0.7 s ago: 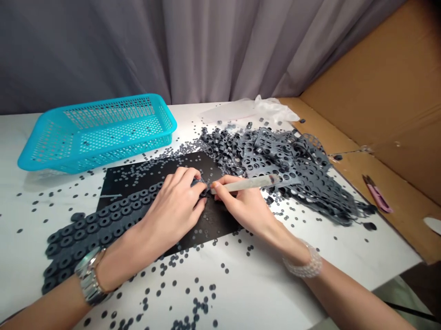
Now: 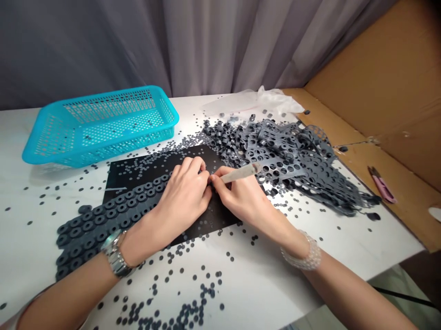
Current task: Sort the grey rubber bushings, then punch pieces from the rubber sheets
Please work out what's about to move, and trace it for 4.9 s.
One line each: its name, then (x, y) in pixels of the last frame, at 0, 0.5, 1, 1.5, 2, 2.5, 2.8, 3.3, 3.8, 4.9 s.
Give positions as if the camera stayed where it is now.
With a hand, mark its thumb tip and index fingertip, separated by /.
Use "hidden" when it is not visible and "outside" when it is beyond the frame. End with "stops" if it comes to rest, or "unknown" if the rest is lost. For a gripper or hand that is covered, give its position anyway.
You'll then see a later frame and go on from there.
pen-shaped punch tool: (238, 174) (243, 171) (267, 168) (259, 168) (250, 171) (240, 172) (242, 167) (264, 166) (265, 168) (239, 175)
long grey rubber bushing sheet: (131, 209) (123, 200) (123, 200) (123, 200) (132, 204) (133, 206) (145, 221) (145, 221) (145, 221) (136, 209)
small grey rubber bushing: hidden hidden hidden hidden hidden hidden hidden (193, 164) (186, 169) hidden
left hand: (207, 182)/(208, 184) (198, 163)/(198, 163) (198, 169)/(204, 164) (189, 171)/(195, 168) (207, 179)/(210, 174) (206, 177)/(206, 182) (199, 167)/(199, 167) (192, 167)/(198, 156) (186, 171)/(198, 158) (204, 187)/(204, 195)
right hand: (215, 175)/(216, 187) (216, 174)/(218, 188) (229, 162)/(226, 173) (222, 164)/(221, 174) (215, 170)/(215, 181) (212, 173)/(213, 182) (214, 170)/(214, 179) (226, 159)/(222, 167) (224, 162)/(221, 171) (211, 178)/(213, 190)

